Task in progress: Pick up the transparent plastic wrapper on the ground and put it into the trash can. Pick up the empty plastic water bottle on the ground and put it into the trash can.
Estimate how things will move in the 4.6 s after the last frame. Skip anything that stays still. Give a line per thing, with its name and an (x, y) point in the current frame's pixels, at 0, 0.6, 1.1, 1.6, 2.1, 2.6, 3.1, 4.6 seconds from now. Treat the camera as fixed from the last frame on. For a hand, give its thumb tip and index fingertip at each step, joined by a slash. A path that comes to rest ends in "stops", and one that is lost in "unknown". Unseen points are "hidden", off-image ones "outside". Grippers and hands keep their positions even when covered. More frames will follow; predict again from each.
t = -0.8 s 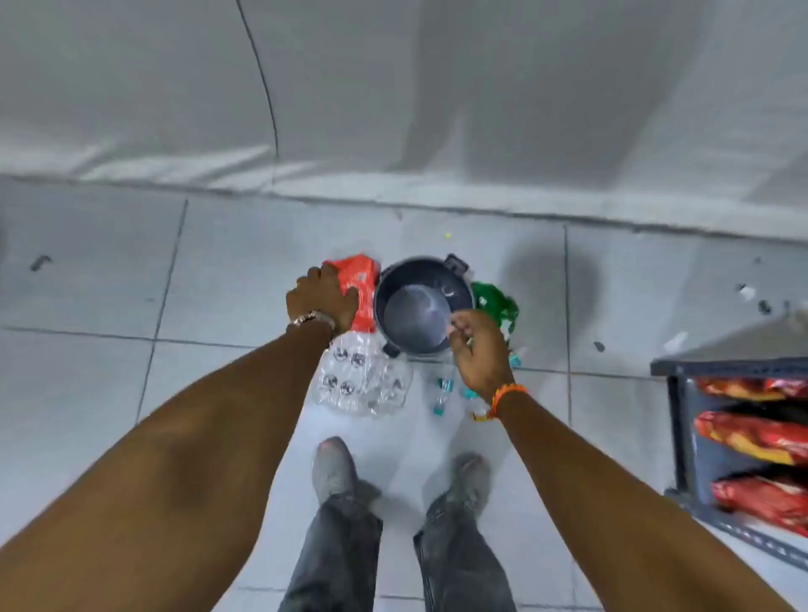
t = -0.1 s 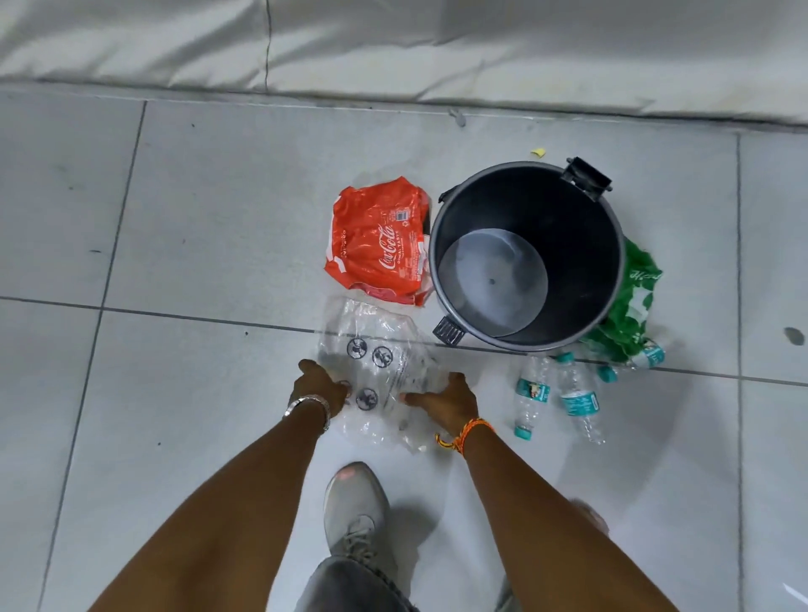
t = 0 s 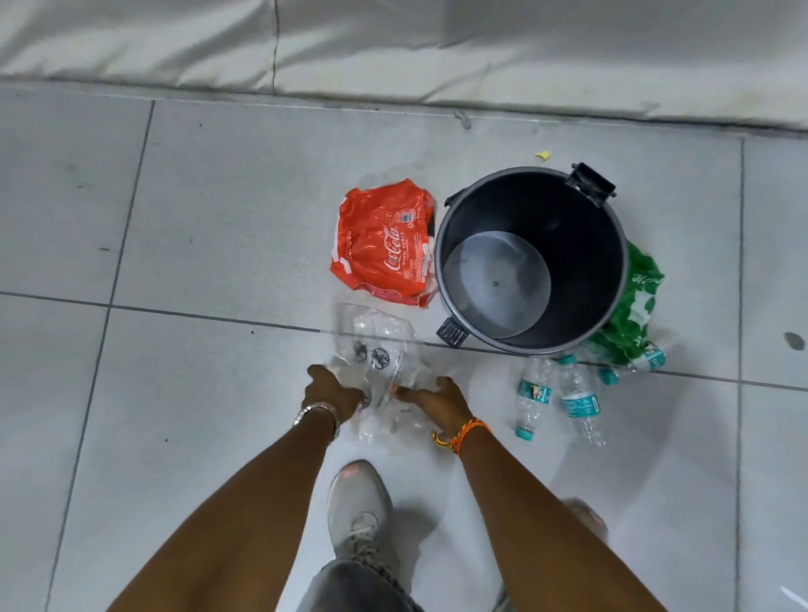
transparent plastic wrapper: (381, 368) (620, 225) (496, 259) (503, 257) stops
small water bottle with teal label: (534, 395) (534, 395) (534, 395) (526, 382) (720, 282) (487, 300) (508, 307) (508, 307)
small water bottle with teal label: (582, 403) (582, 403) (582, 403) (582, 403) (579, 397) (575, 391) (572, 386) (555, 268)
small water bottle with teal label: (641, 362) (641, 362) (641, 362) (641, 362) (641, 362) (641, 362) (641, 362) (712, 344)
left hand: (364, 396)/(330, 377) (425, 228)/(419, 227) (431, 236)/(435, 232) (436, 237)/(436, 233) (436, 238)/(435, 229) (435, 237)/(433, 227) (415, 244)/(420, 247) (444, 278)/(434, 242)
right hand: (389, 386)/(429, 379) (638, 233)/(708, 217) (548, 243)/(537, 234) (504, 391)/(547, 382) (671, 293)/(718, 289) (520, 291)/(510, 281) (548, 398)/(583, 386) (679, 352)/(700, 333)

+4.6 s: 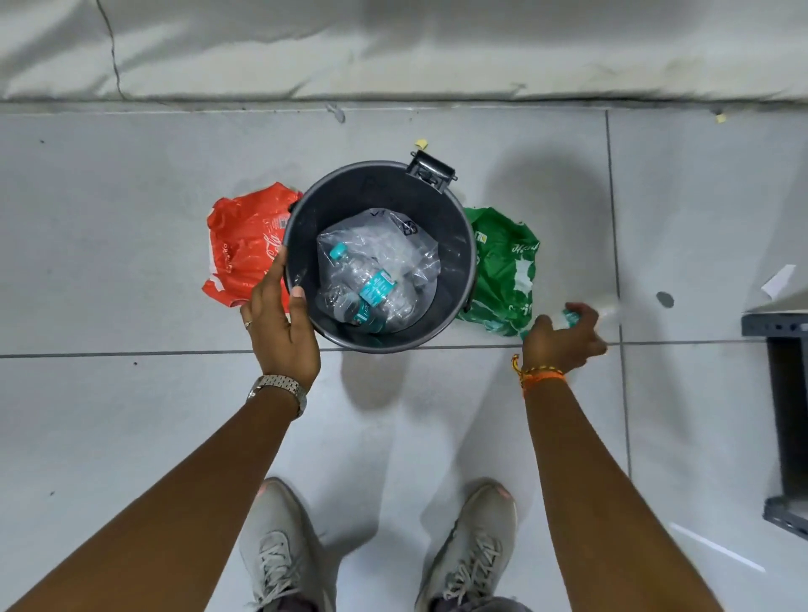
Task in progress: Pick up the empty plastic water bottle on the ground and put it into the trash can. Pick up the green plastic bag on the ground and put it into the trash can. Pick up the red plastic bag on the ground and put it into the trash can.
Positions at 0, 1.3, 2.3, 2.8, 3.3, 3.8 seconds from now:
small water bottle with teal label: (582, 315) (365, 289) hidden hidden hidden hidden
green plastic bag: (501, 271) (526, 242) (354, 253) stops
red Coca-Cola plastic bag: (249, 242) (249, 242) (245, 232) (187, 60) (415, 241) (388, 239)
left hand: (293, 290)/(281, 253) (288, 287)/(275, 255) (192, 455)/(199, 449) (183, 384)/(189, 378) (263, 380)/(261, 371) (229, 392)/(228, 371)
right hand: (547, 329)/(563, 308) (517, 255)/(529, 233) (153, 281)/(174, 219) (35, 111)/(98, 137) (351, 274)/(387, 240) (349, 273)/(383, 208)

